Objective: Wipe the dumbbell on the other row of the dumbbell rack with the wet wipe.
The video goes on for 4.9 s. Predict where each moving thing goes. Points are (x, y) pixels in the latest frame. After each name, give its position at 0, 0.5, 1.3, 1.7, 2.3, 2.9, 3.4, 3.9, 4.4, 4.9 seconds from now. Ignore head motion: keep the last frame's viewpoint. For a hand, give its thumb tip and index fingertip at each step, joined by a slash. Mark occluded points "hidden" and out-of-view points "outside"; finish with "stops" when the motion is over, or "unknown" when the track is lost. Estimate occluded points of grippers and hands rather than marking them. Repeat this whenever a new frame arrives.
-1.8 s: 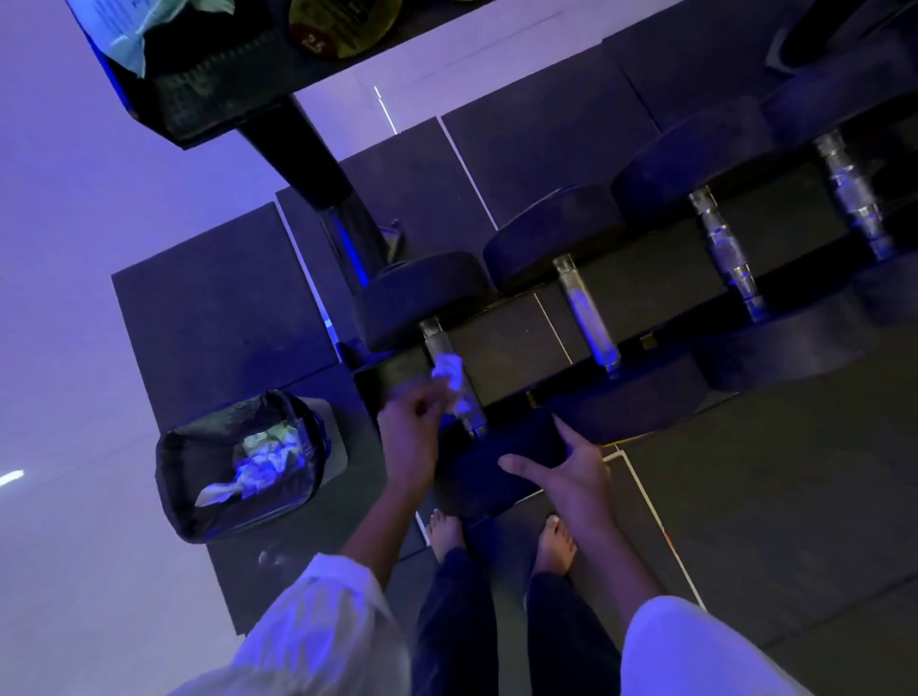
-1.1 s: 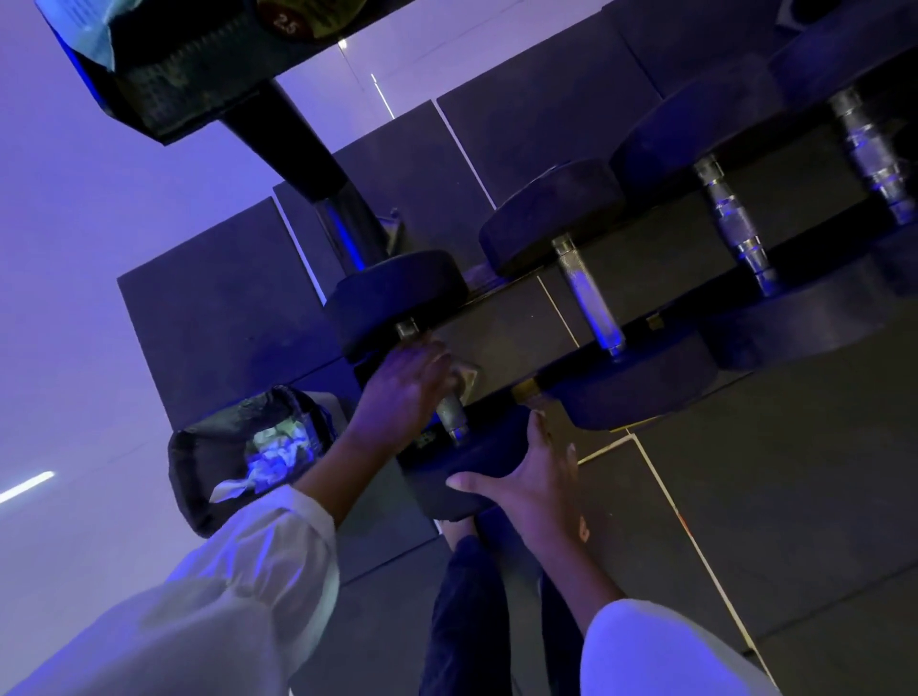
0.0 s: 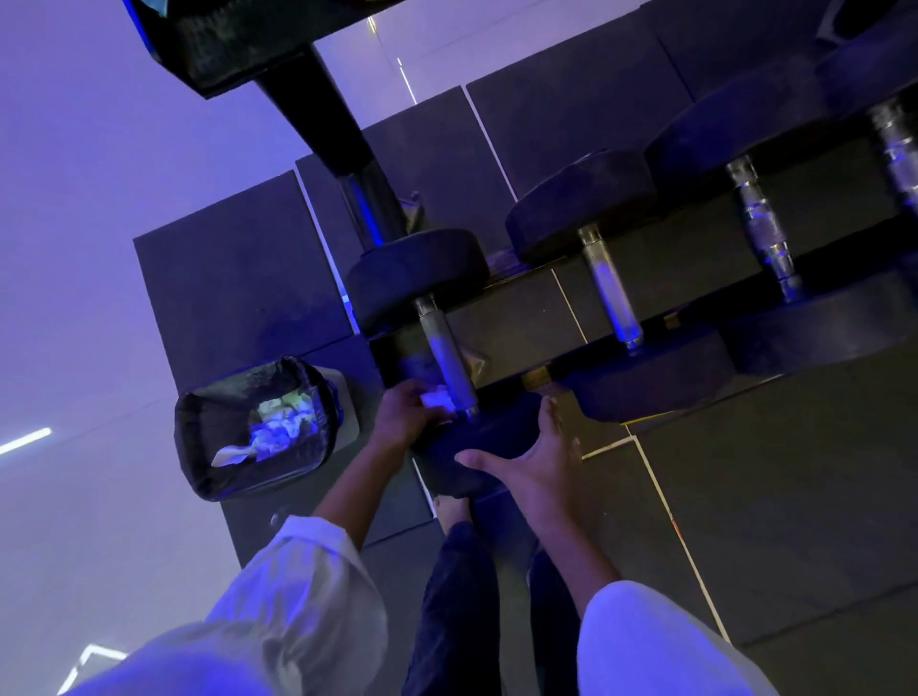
white wet wipe: (438, 399) (483, 396) (438, 408) (414, 322) (414, 326) (442, 310) (412, 324) (487, 372) (645, 313) (598, 265)
left hand: (448, 418)/(441, 398) (487, 383)/(501, 376) (438, 412)/(443, 397) (419, 331)/(413, 323) (420, 336)/(414, 329) (440, 329)/(441, 318) (415, 336)/(424, 329) (484, 369)/(482, 356) (642, 305)/(643, 293) (606, 267)/(602, 257)
right hand: (455, 451)/(544, 391) (454, 453)/(543, 392) (459, 450)/(545, 391) (457, 452)/(543, 391) (456, 457)/(542, 393) (458, 453)/(543, 390) (457, 454)/(543, 391) (546, 443)/(559, 425) (710, 338)/(697, 333) (674, 356)/(704, 329)

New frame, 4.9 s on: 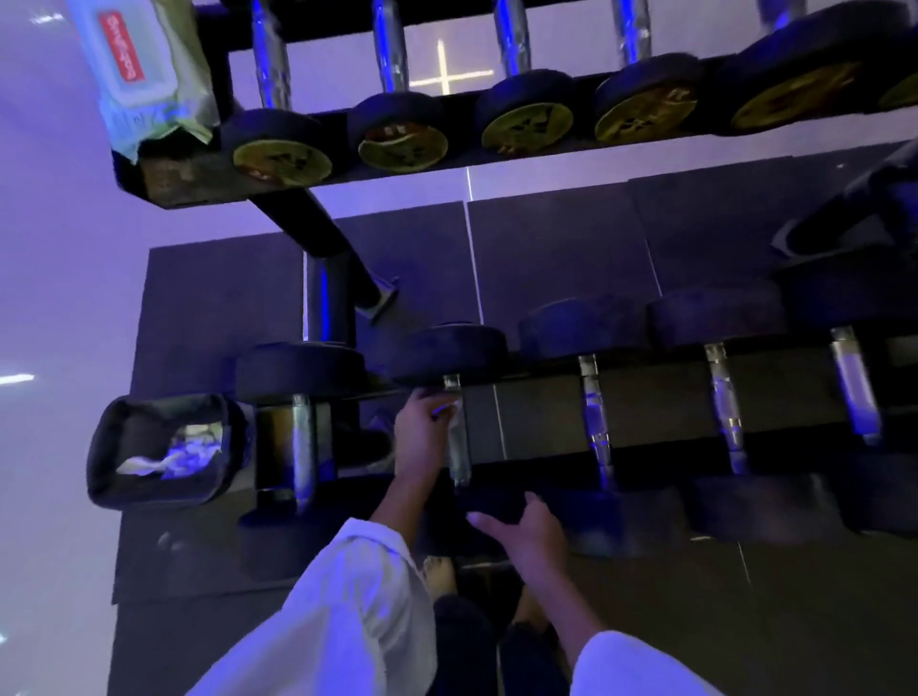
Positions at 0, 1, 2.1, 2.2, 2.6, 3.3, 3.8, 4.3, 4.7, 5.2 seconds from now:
white wet wipe: (446, 408) (445, 457) (438, 449) (436, 437) (463, 411) (466, 467) (456, 480) (482, 476) stops
left hand: (450, 412)/(453, 402) (439, 467)/(442, 455) (442, 439)/(447, 444) (435, 432)/(436, 426) (457, 417)/(471, 413) (462, 468)/(473, 471) (447, 483)/(462, 483) (481, 472)/(491, 468) (473, 465)/(490, 458) (468, 467)/(490, 464)

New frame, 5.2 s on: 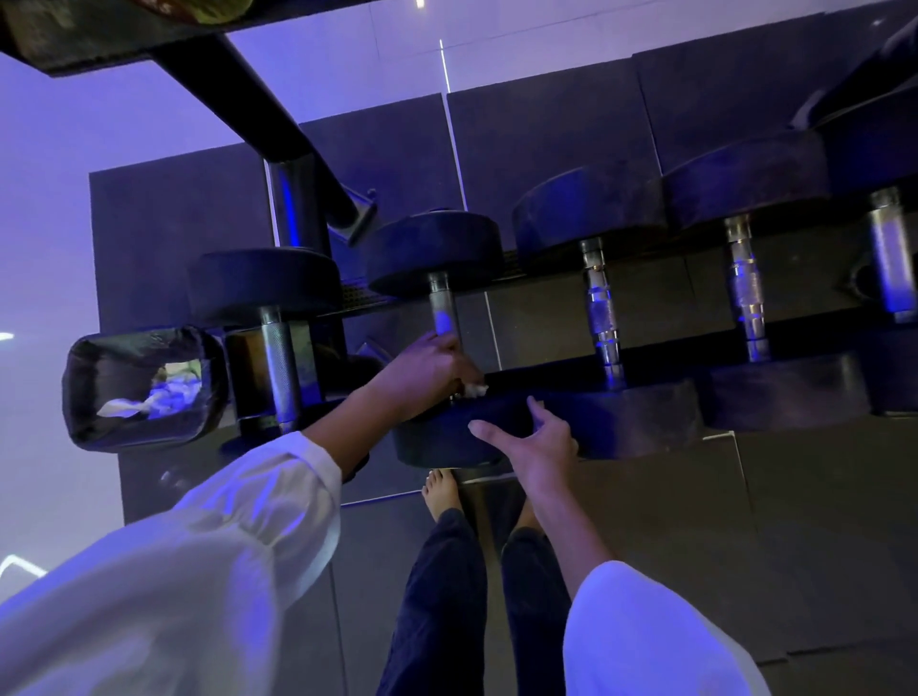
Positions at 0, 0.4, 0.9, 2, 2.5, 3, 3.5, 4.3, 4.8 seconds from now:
white wet wipe: (475, 389) (442, 387) (427, 296) (434, 291) (451, 326) (507, 341) (618, 328) (598, 285) (590, 340)
left hand: (464, 376)/(489, 373) (453, 395)/(441, 397) (422, 302)/(422, 294) (424, 306)/(426, 294) (444, 325)/(441, 310) (519, 329)/(516, 315) (622, 332)/(615, 313) (591, 303)/(602, 285) (587, 332)/(605, 332)
right hand: (473, 423)/(529, 393) (473, 422)/(529, 392) (473, 420)/(530, 393) (471, 422)/(531, 394) (481, 423)/(525, 404) (604, 414)/(604, 408) (735, 361)/(723, 355) (652, 401)/(689, 373) (650, 406)/(690, 376)

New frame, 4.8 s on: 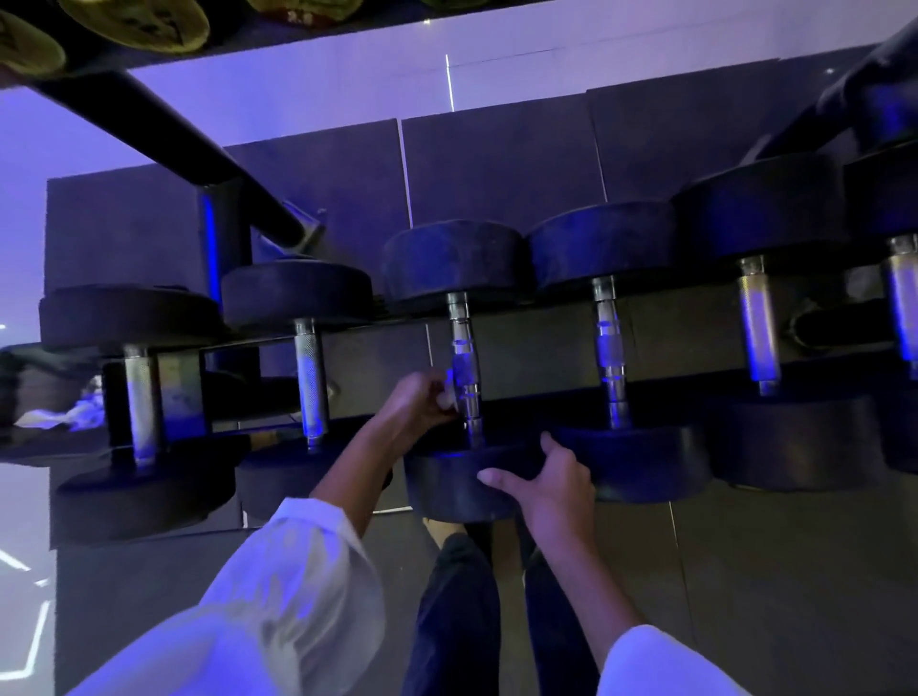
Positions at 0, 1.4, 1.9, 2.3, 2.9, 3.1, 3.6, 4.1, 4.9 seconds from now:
white wet wipe: (446, 393) hidden (479, 392) (459, 422) (448, 400) (445, 393) (436, 374) (441, 328) (460, 307)
left hand: (447, 383)/(457, 387) (485, 373)/(480, 363) (476, 414)/(485, 414) (454, 427)/(463, 426) (472, 421)/(483, 424) (497, 413)/(512, 412) (437, 385)/(439, 369) (444, 344)/(445, 332) (469, 339)/(477, 321)

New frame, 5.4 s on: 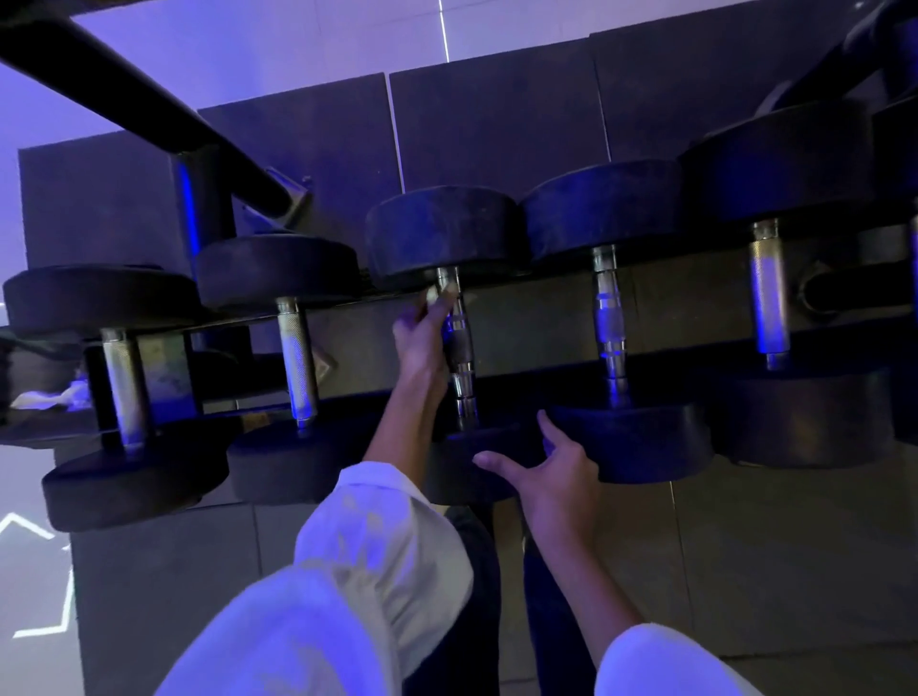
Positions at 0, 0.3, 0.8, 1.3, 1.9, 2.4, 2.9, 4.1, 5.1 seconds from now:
white wet wipe: (435, 296) (426, 316) (409, 418) (587, 466) (604, 297) (617, 266) (591, 271) (598, 300) hidden
left hand: (452, 294)/(444, 300) (450, 323)/(439, 315) (421, 424)/(427, 402) (608, 460)/(612, 446) (603, 316)/(603, 300) (622, 295)/(620, 290) (592, 293)/(592, 274) (586, 280)/(612, 287) (630, 362)/(623, 362)
right hand: (471, 453)/(544, 406) (472, 452)/(542, 406) (505, 494)/(510, 468) (687, 511)/(666, 486) (678, 424)/(691, 382) (667, 435)/(700, 382) stops

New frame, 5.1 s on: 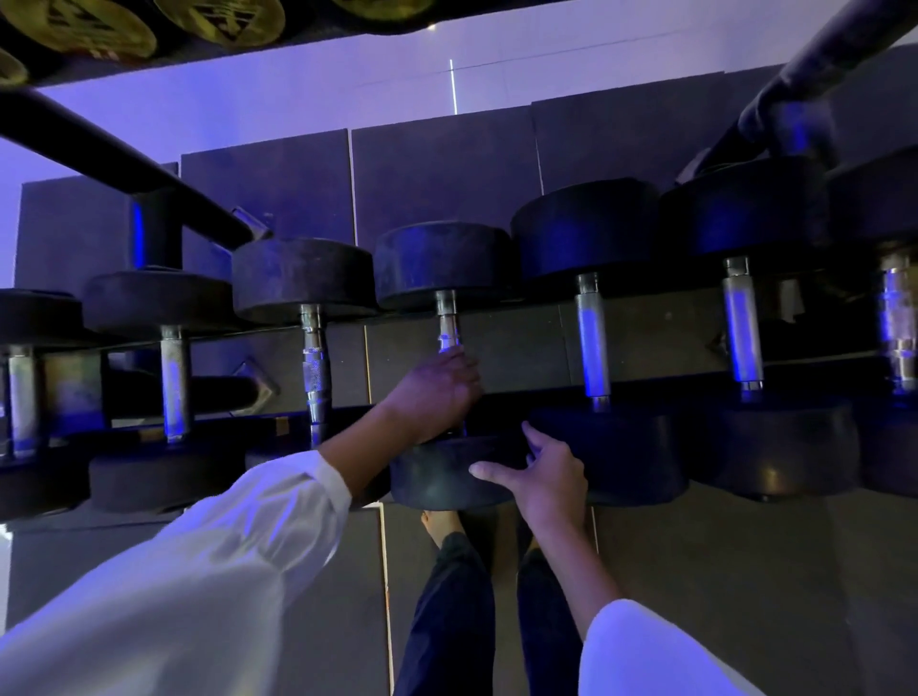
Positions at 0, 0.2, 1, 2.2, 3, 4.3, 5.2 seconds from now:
white wet wipe: hidden hidden (432, 318) (469, 409) (422, 312) (428, 312) (425, 398)
left hand: (467, 398)/(468, 398) (465, 358)/(468, 355) (435, 334)/(436, 321) (465, 407)/(475, 408) (421, 314)/(416, 309) (430, 326)/(431, 313) (418, 394)/(424, 386)
right hand: (464, 466)/(525, 419) (467, 467)/(524, 420) (474, 470)/(525, 421) (469, 467)/(525, 421) (473, 465)/(525, 420) (468, 465)/(526, 422) (486, 481)/(506, 459)

